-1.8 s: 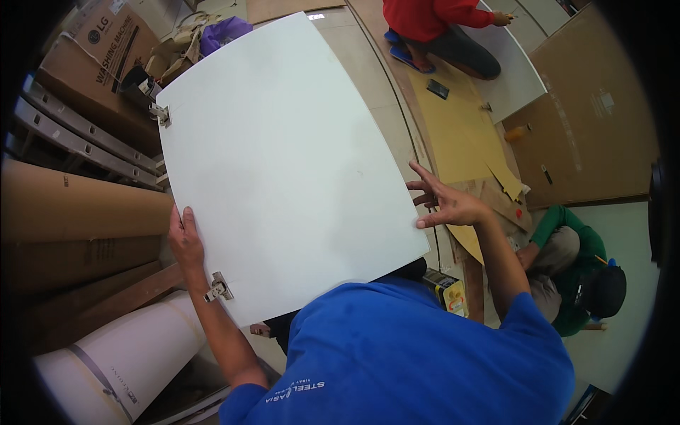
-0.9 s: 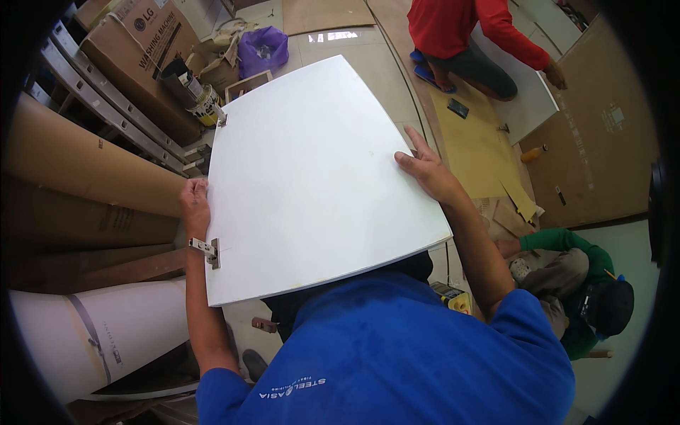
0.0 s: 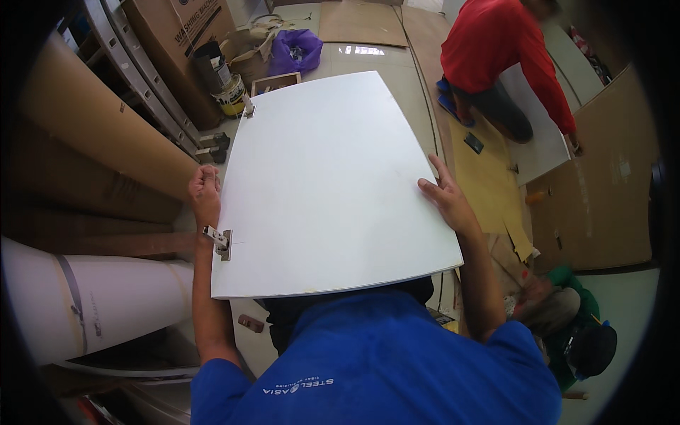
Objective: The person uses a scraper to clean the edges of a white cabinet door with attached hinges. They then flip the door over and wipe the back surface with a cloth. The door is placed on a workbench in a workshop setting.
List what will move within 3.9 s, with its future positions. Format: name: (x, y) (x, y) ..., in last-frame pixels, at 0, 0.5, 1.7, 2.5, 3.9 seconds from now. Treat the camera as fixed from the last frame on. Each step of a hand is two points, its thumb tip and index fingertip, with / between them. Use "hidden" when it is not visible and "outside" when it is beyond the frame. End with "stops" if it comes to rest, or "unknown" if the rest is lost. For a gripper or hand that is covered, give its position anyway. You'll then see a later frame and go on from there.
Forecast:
white cabinet door with hinges and brown back: (329, 189) (329, 180) (324, 164) stops
left hand: (210, 167)/(218, 171) (214, 175)/(216, 179) (200, 187)/(201, 187) (201, 186)/(195, 182) (213, 176)/(213, 177)
right hand: (418, 179)/(429, 157) (416, 187)/(427, 165) (411, 202)/(421, 167) (414, 198)/(445, 164) (396, 177)/(405, 143)

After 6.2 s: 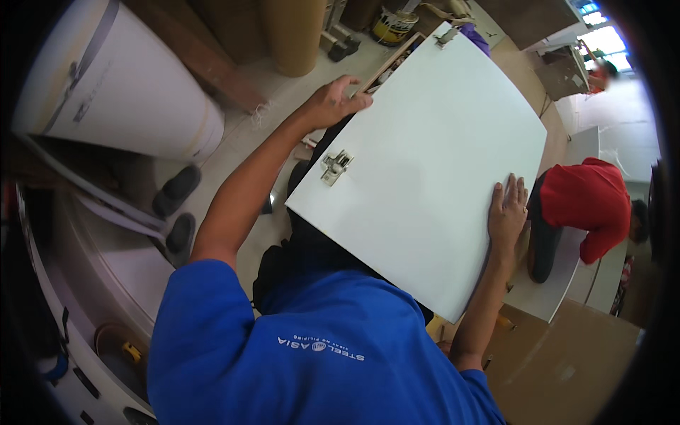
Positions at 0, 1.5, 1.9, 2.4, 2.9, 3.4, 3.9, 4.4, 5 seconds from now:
white cabinet door with hinges and brown back: (430, 170) (436, 157) (435, 159) (448, 161) (442, 151) (446, 147) (453, 142) (447, 142) (457, 152)
left hand: (362, 100)/(352, 80) (413, 50)/(412, 63) (374, 115)/(363, 81) (289, 214)/(297, 145) (366, 90)/(364, 74) (432, 22)/(424, 34) (441, 2)/(438, 14) (424, 17)/(424, 21) (357, 81)/(373, 66)
right hand: (499, 184)/(514, 174) (497, 186)/(512, 175) (504, 186)/(517, 176) (510, 186)/(525, 181) (511, 188)/(526, 185) (505, 191)/(524, 185) (504, 194)/(522, 187) (501, 195)/(522, 188) (488, 238)/(502, 221)

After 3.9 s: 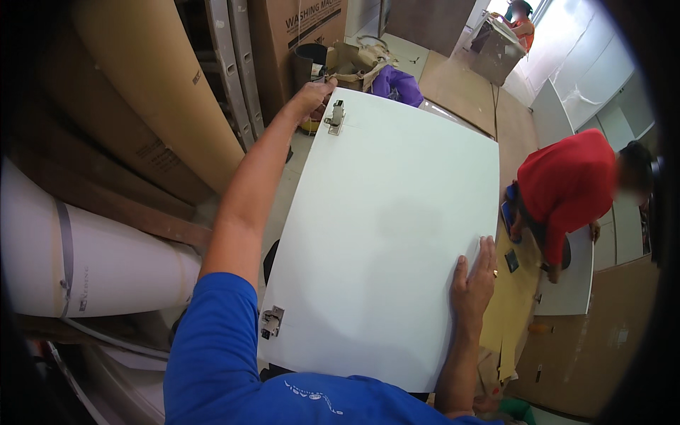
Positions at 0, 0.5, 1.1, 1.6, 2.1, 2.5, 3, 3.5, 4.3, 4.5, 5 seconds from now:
white cabinet door with hinges and brown back: (393, 234) (387, 236) (394, 249) (389, 276) (377, 275) (486, 84) (402, 198) (364, 252) (363, 263) (359, 283) (360, 289)
left hand: (333, 80)/(337, 94) (322, 109)/(327, 109) (276, 221)/(284, 201) (289, 229)/(302, 214) (294, 226)/(298, 204) (288, 99)/(284, 55) (231, 50)/(245, 51) (275, 179)/(273, 169) (257, 249)/(256, 232) (261, 319)/(260, 299) (243, 353)/(246, 345)
right hand: (465, 260)/(485, 240) (463, 261)/(485, 240) (463, 309)/(475, 283) (475, 319)/(480, 298) (485, 296)/(489, 276) (608, 210)/(610, 184) (586, 136)/(579, 114) (465, 191)/(468, 182) (462, 239)/(470, 224) (464, 260)/(478, 233) (351, 221)/(344, 192)

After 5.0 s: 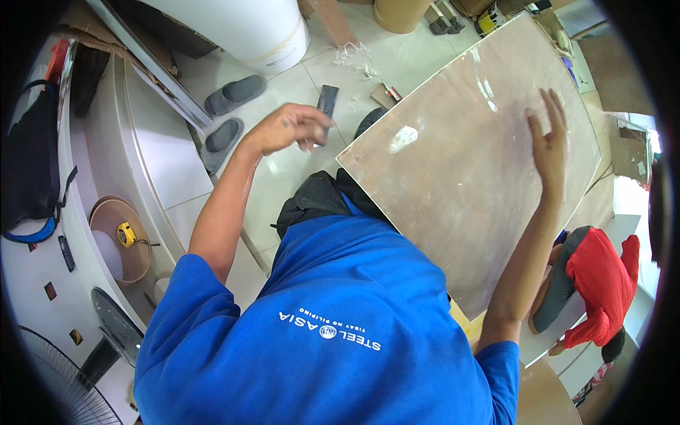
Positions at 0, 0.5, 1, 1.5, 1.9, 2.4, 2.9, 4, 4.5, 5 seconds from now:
white cabinet door with hinges and brown back: (483, 165) (484, 152) (483, 156) (486, 148) (472, 141) (484, 137) (499, 125) (503, 133) (492, 154) (522, 164)
small wooden hand plane: (284, 133) (284, 133) (283, 130) (312, 106) (313, 115) (346, 108) (355, 104) (362, 94) (435, 43) (548, 139)
left hand: (318, 135)/(326, 131) (300, 158)/(296, 161) (297, 145)/(278, 133) (308, 117)/(308, 106) (314, 128)/(304, 102) (339, 127)/(336, 99) (343, 120)/(343, 104) (361, 106)/(355, 89) (435, 45)/(440, 42) (538, 159)/(535, 133)
right hand: (531, 112)/(540, 91) (519, 96)/(518, 78) (540, 124)/(542, 108) (562, 76)/(575, 72) (566, 74)/(579, 76) outside/(530, 10) outside/(529, 3) (584, 109)/(602, 106) (520, 248)/(545, 257) (555, 222)/(557, 221)

